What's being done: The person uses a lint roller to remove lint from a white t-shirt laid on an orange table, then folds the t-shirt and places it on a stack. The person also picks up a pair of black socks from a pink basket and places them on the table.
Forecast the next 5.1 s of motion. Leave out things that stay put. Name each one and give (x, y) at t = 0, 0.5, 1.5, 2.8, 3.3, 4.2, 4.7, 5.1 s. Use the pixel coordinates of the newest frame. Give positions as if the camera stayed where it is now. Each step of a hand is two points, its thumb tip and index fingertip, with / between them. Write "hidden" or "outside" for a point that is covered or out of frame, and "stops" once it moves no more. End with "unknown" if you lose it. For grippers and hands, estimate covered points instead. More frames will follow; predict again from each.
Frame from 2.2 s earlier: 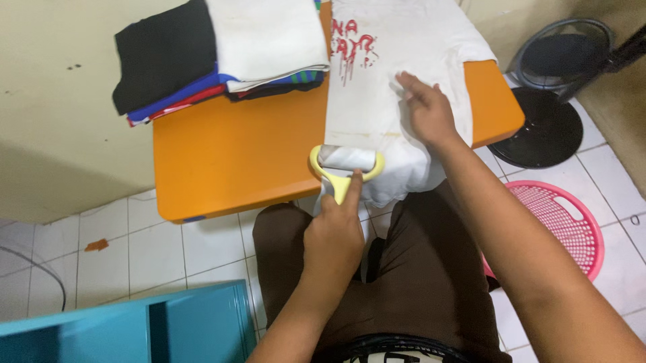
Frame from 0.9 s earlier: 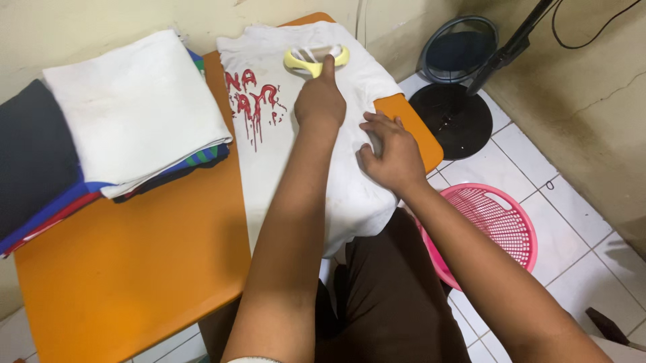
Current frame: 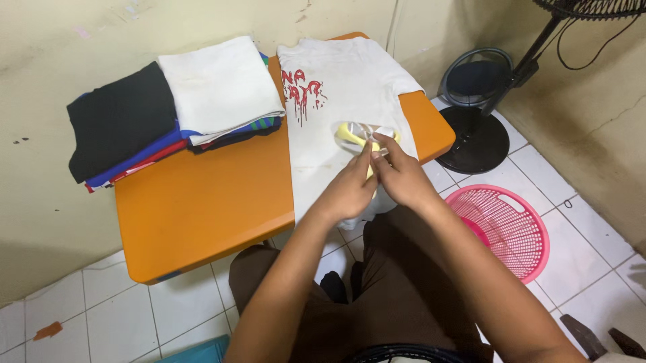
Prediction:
yellow lint roller: (367, 142) (384, 121) (361, 64) (386, 127) (366, 63) (362, 69) (345, 109) (330, 70)
left hand: (374, 178)/(365, 137) (335, 150)/(337, 122) (334, 154)/(332, 128) (333, 148)/(323, 119) (334, 148)/(323, 119) (332, 144)/(322, 117) (323, 141)/(316, 139) (328, 140)/(328, 127)
right hand: (375, 155)/(376, 135) (384, 145)/(389, 124) (371, 88)/(370, 69) (391, 155)/(398, 133) (373, 86)/(373, 64) (372, 91)/(371, 73) (356, 132)/(357, 112) (337, 96)/(341, 75)

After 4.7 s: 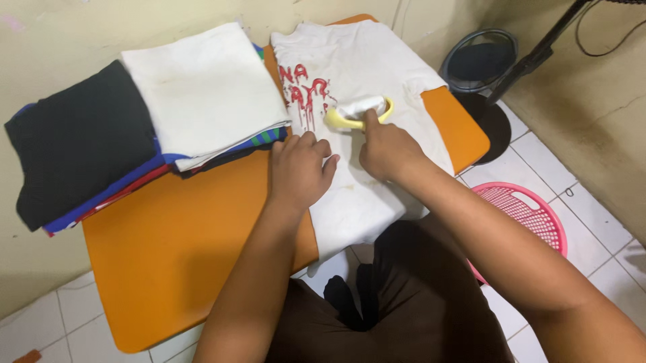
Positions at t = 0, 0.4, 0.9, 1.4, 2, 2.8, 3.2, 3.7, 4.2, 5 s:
yellow lint roller: (359, 117) (337, 67) (319, 33) (321, 34) (338, 69) (317, 25) (323, 49) (328, 94) (301, 62) (289, 44)
left hand: (336, 159)/(327, 157) (343, 160)/(342, 143) (345, 162)/(340, 141) (344, 160)/(339, 145) (353, 165)/(332, 129) (360, 174)/(330, 134) (361, 171)/(346, 132) (359, 166)/(319, 127) stops
right hand: (374, 146)/(373, 120) (347, 99)/(350, 72) (331, 65)/(333, 31) (333, 66)/(334, 35) (347, 103)/(351, 71) (326, 54)/(328, 25) (332, 86)/(335, 53) (334, 126)/(345, 92) (309, 89)/(314, 61) (293, 76)/(301, 49)

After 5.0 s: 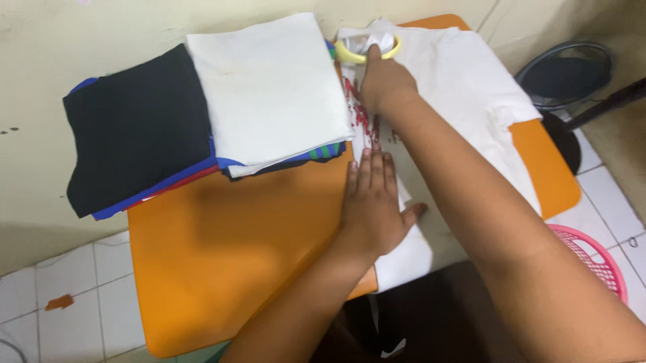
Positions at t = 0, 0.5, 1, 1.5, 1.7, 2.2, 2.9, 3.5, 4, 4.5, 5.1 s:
yellow lint roller: (367, 50) (389, 111) (384, 198) (274, 236) (227, 250) (211, 274) stops
white t-shirt with red lettering: (439, 148) (439, 148) (439, 148) (439, 148) (439, 148) (439, 148) (399, 155) (398, 161) (409, 158) (423, 168) (406, 165)
left hand: (422, 204)/(383, 153) (412, 205)/(390, 156) (371, 215)/(365, 219) (271, 270)/(244, 234) (229, 283)/(197, 246) (360, 227)/(349, 190) (532, 135)/(535, 119) (537, 125)/(539, 85) (549, 62)/(514, 49) (455, 49)/(445, 46) (396, 110)/(385, 106)
right hand: (364, 86)/(378, 58) (380, 145)/(399, 122) (377, 209)/(380, 191) (316, 240)/(291, 210) (355, 195)/(340, 178) (559, 141)/(548, 141) (524, 121)/(500, 138) (540, 88)/(528, 90) (536, 26)/(522, 23) (480, 45)/(466, 52) (389, 61)/(383, 54)

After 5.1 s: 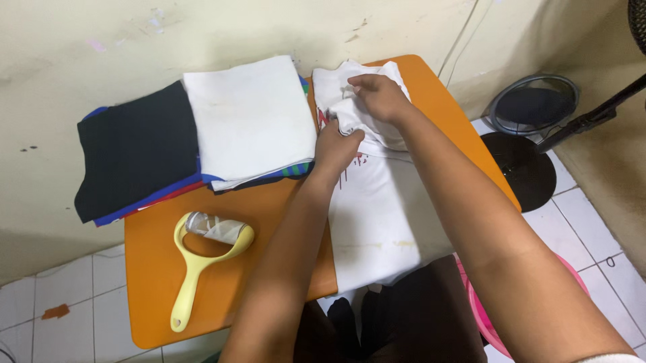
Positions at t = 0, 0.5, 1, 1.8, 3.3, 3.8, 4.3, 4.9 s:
white t-shirt with red lettering: (378, 176) (375, 177) (379, 177) (400, 192) (411, 240) (401, 225) (399, 230) (404, 235)
left hand: (361, 129)/(354, 125) (358, 125)/(352, 134) (353, 123)/(332, 118) (405, 183)/(412, 171) (443, 211)/(457, 202) (447, 211)/(458, 204) (441, 206)/(453, 202) (400, 315)/(399, 307)
right hand: (356, 89)/(352, 82) (356, 109)/(347, 94) (351, 58)/(341, 49) (429, 178)/(450, 164) (447, 314)/(451, 309) (456, 259)/(448, 251) (459, 290)/(446, 279) (445, 311)/(446, 294)

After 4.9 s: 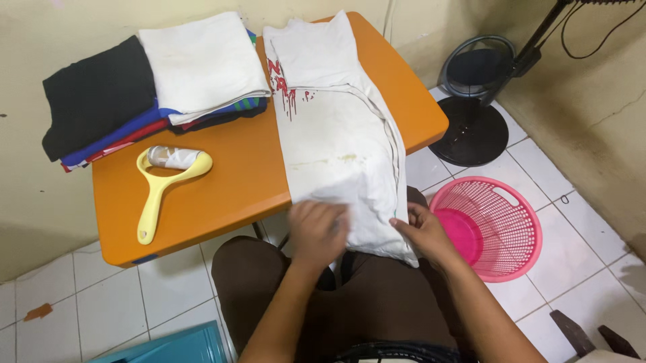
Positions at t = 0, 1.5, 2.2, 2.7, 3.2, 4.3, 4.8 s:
white t-shirt with red lettering: (338, 139) (335, 138) (333, 129) (330, 111) (323, 110) (330, 120) (332, 135)
left hand: (343, 210)/(342, 206) (303, 274)/(310, 248) (309, 224)/(288, 201) (351, 179)/(344, 182) (384, 120)/(374, 124) (304, 219)/(292, 217) (313, 237)/(296, 211)
right hand: (392, 219)/(394, 209) (423, 229)/(412, 204) (416, 223)/(403, 207) (381, 160)/(402, 154) (382, 173)/(392, 170) (410, 208)/(398, 196) (406, 216)/(399, 191)

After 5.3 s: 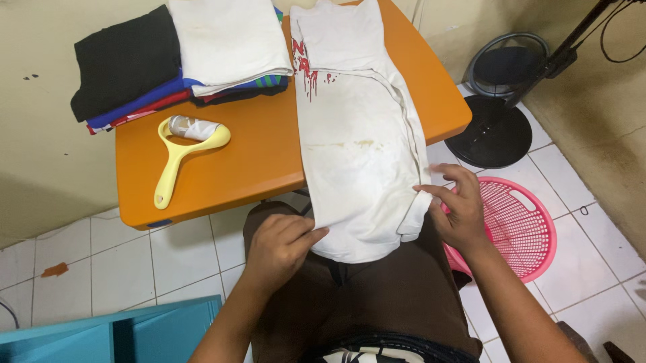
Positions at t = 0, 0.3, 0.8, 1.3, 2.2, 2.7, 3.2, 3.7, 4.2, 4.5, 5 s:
white t-shirt with red lettering: (357, 129) (355, 128) (350, 115) (351, 89) (351, 80) (350, 79) (352, 80) (355, 83) (349, 80) (353, 82) (358, 87)
left hand: (313, 237)/(325, 229) (302, 226)/(313, 217) (302, 171)/(303, 175) (282, 79)/(289, 95) (304, 85)/(294, 72) (325, 107)/(323, 93) (322, 110)/(319, 98) (335, 115)/(306, 85) (340, 120)/(330, 95) (341, 121)/(334, 99) (339, 156)/(329, 132)
right hand: (432, 199)/(419, 186) (439, 199)/(419, 188) (428, 172)/(414, 178) (430, 91)/(410, 91) (406, 63)/(406, 73) (400, 51)/(391, 52) (386, 71)/(397, 65) (409, 61)/(403, 62) (392, 83)/(409, 68) (393, 67)/(405, 68) (419, 97)/(412, 83)

